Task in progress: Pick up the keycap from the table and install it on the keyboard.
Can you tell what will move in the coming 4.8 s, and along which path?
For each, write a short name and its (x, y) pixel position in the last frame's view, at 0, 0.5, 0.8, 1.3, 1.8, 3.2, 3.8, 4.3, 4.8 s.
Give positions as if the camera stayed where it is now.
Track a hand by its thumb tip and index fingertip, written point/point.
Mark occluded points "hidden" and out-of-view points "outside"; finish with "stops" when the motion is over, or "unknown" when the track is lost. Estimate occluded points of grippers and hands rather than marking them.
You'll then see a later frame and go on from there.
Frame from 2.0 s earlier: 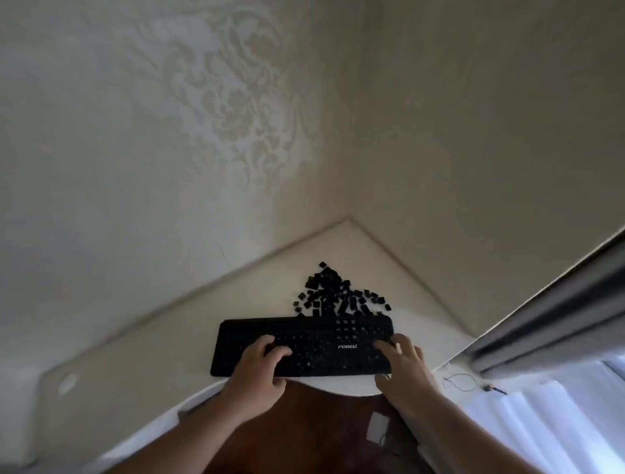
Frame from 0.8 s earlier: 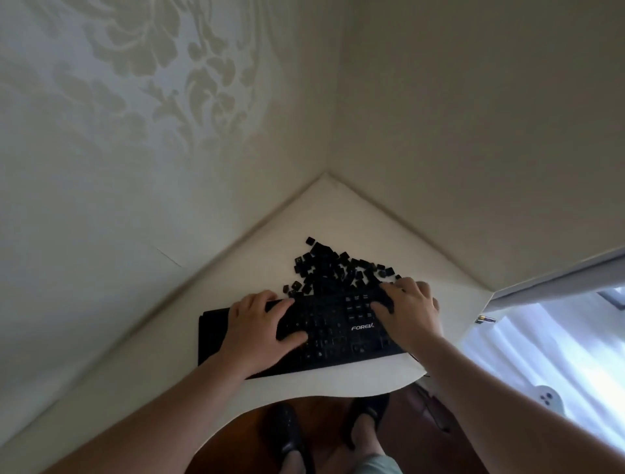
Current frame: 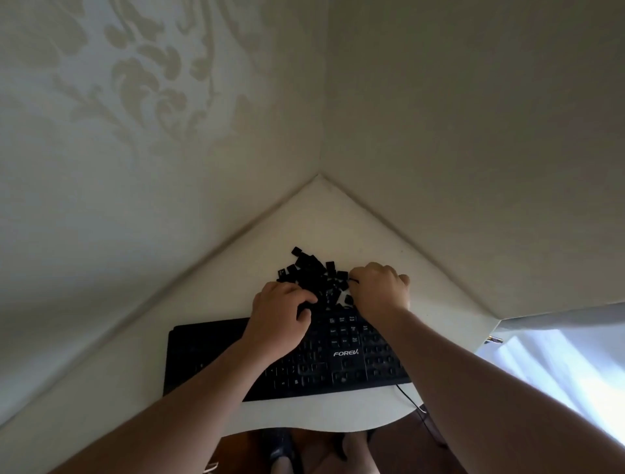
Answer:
black keycap: hidden (360, 281) (377, 287) (381, 305) (386, 321) (337, 384) (327, 376) hidden hidden
left hand: (308, 305)/(317, 294) (350, 280)/(361, 279) (365, 285)/(376, 285) (369, 296)/(387, 300) (376, 314)/(386, 318) (296, 414)/(313, 383) (293, 412)/(316, 381) (285, 425)/(314, 390) (283, 412)/(313, 389)
right hand: (358, 278)/(354, 284) (358, 289)/(363, 280) (367, 300)/(378, 287) (377, 318)/(387, 289) (369, 336)/(383, 311) (333, 391)/(341, 376) (321, 380)/(322, 362) (324, 372)/(319, 369) (328, 375)/(322, 373)

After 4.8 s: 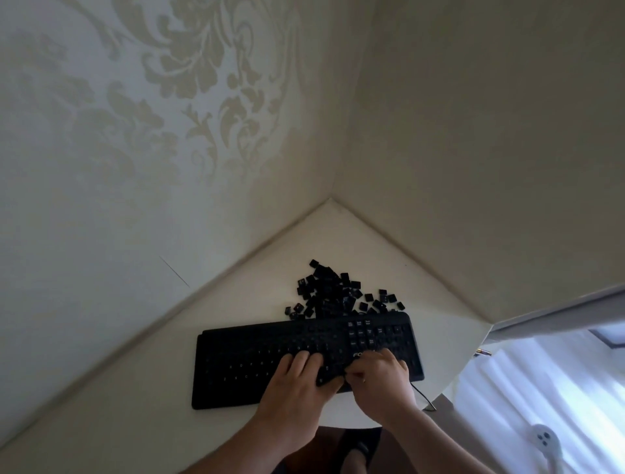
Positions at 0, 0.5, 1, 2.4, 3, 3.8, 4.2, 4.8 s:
black keycap with white marking: hidden hidden (390, 308) (355, 297) (332, 320) (243, 337) (221, 345) (224, 350)
left hand: (311, 409)/(338, 386) (334, 363)/(347, 352) (349, 375)/(346, 367) (345, 295)/(354, 290) (323, 326)/(327, 314) (240, 342)/(247, 323) (213, 347)/(214, 349) (189, 353)/(196, 336)
right hand: (351, 373)/(344, 372) (365, 336)/(360, 336) (385, 311)/(380, 305) (357, 306)/(354, 289) (333, 328)/(334, 311) (244, 343)/(249, 321) (220, 349)/(223, 340) (225, 351)/(225, 343)

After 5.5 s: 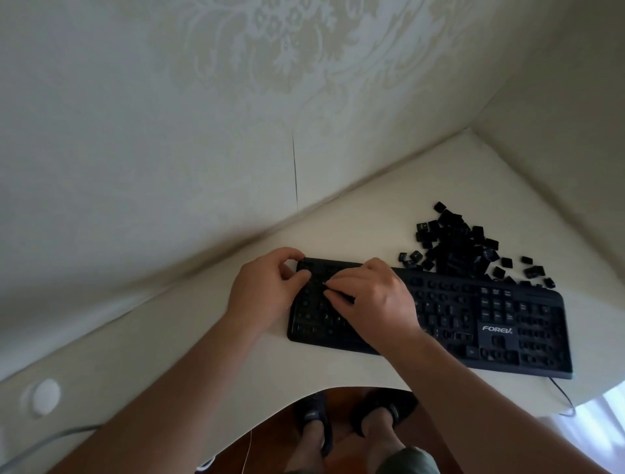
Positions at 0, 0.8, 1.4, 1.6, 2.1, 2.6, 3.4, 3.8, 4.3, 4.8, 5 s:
black keycap with white marking: (324, 285) (309, 285) (310, 288) (309, 286) (307, 291) (309, 290) hidden hidden hidden hidden hidden
black keycap: hidden hidden hidden hidden hidden hidden hidden hidden (391, 244) (383, 267) (379, 271)
left hand: (307, 270)/(305, 258) (297, 284)/(303, 257) (298, 285)/(304, 259) (298, 285)/(305, 258) (298, 287)/(303, 256) (299, 289)/(302, 256) (305, 288)/(306, 255) (335, 262)/(335, 232) (365, 250)/(370, 241) (370, 269)/(379, 265) (366, 271)/(377, 268)
right hand: (330, 287)/(331, 287) (311, 294)/(314, 281) (311, 294)/(316, 288) (310, 281)/(315, 279) (306, 294)/(306, 283) (307, 293)/(305, 283) (314, 284)/(313, 276) (405, 251)/(413, 239) (386, 252)/(389, 240) (373, 276)/(387, 269) (371, 283)/(384, 275)

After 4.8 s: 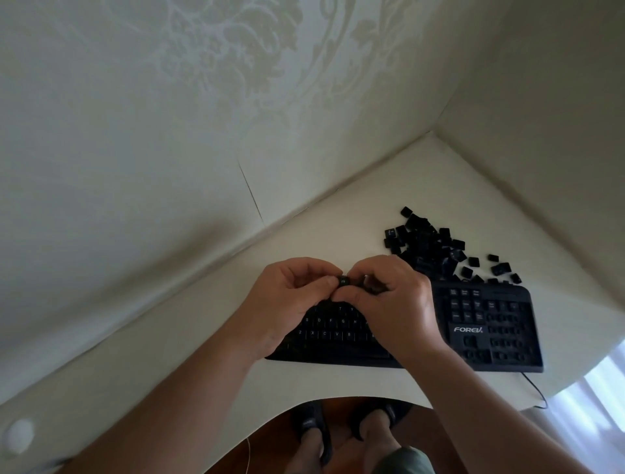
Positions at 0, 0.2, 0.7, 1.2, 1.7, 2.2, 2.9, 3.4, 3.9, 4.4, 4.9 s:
black keycap: (344, 281) (340, 284) (326, 297) (350, 319) (375, 319) (393, 289) (387, 288) hidden hidden hidden hidden
left hand: (332, 282)/(340, 278) (328, 285)/(337, 282) (317, 298)/(324, 298) (293, 304)/(294, 288) (336, 322)/(333, 292) (372, 314)/(372, 288) (372, 318)/(376, 286) (375, 318)/(376, 286) (377, 316)/(381, 280) (388, 266)/(379, 258) (372, 272)/(391, 262)
right hand: (334, 290)/(348, 282) (333, 297)/(346, 288) (325, 306)/(329, 294) (349, 324)/(350, 316) (372, 328)/(375, 317) (394, 293)/(395, 285) (388, 290)/(385, 287) (388, 285)/(387, 290) (392, 283)/(387, 285) (413, 276)/(399, 268) (415, 281)/(401, 272)

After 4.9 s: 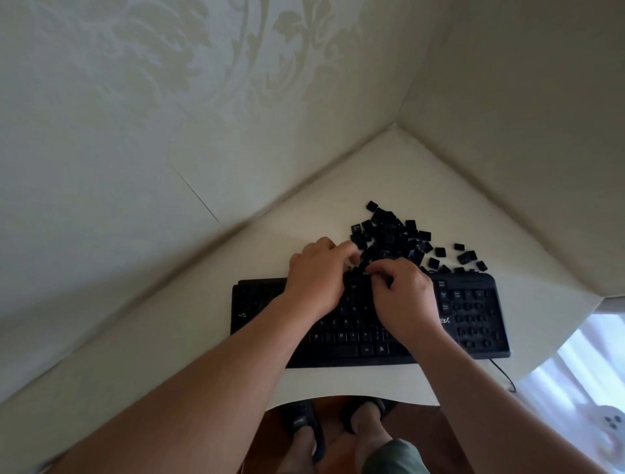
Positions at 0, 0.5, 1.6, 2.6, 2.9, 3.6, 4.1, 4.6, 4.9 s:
black keycap: hidden hidden (358, 257) (388, 295) (370, 297) (372, 298) (369, 299) (364, 301) (337, 303)
left hand: (338, 270)/(356, 258) (355, 254)/(360, 245) (345, 262)/(355, 255) (335, 314)/(347, 293) (336, 313)/(344, 297) (244, 322)/(254, 307) (239, 324)/(248, 305) (278, 363)/(269, 318) (268, 352)/(268, 324)
right hand: (380, 276)/(366, 268) (380, 274)/(368, 266) (358, 267)/(359, 249) (385, 303)/(388, 289) (365, 302)/(369, 289) (368, 306)/(372, 293) (365, 306)/(369, 293) (360, 309)/(364, 295) (336, 311)/(339, 298)

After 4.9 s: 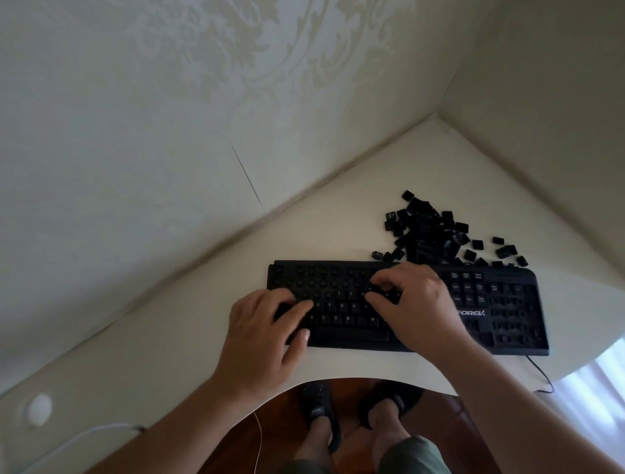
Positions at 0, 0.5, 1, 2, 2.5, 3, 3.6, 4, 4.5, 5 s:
black keycap: (371, 287) (328, 284) (342, 289) (375, 287) (389, 285) (392, 283) (380, 283) hidden hidden hidden
left hand: (301, 329)/(302, 303) (280, 312)/(280, 284) (305, 306)/(302, 281) (348, 304)/(343, 283) (366, 303)/(368, 281) (372, 296)/(372, 277) (365, 304)/(365, 287) (366, 306)/(368, 290) (369, 293)/(372, 280) (343, 265)/(349, 255)
right hand: (369, 295)/(373, 282) (326, 288)/(328, 276) (340, 293)/(343, 280) (370, 291)/(374, 277) (386, 289)/(389, 277) (391, 289)/(392, 276) (386, 280)/(378, 273) (390, 281)/(381, 285) (392, 249)/(390, 243) (363, 259)/(373, 252)

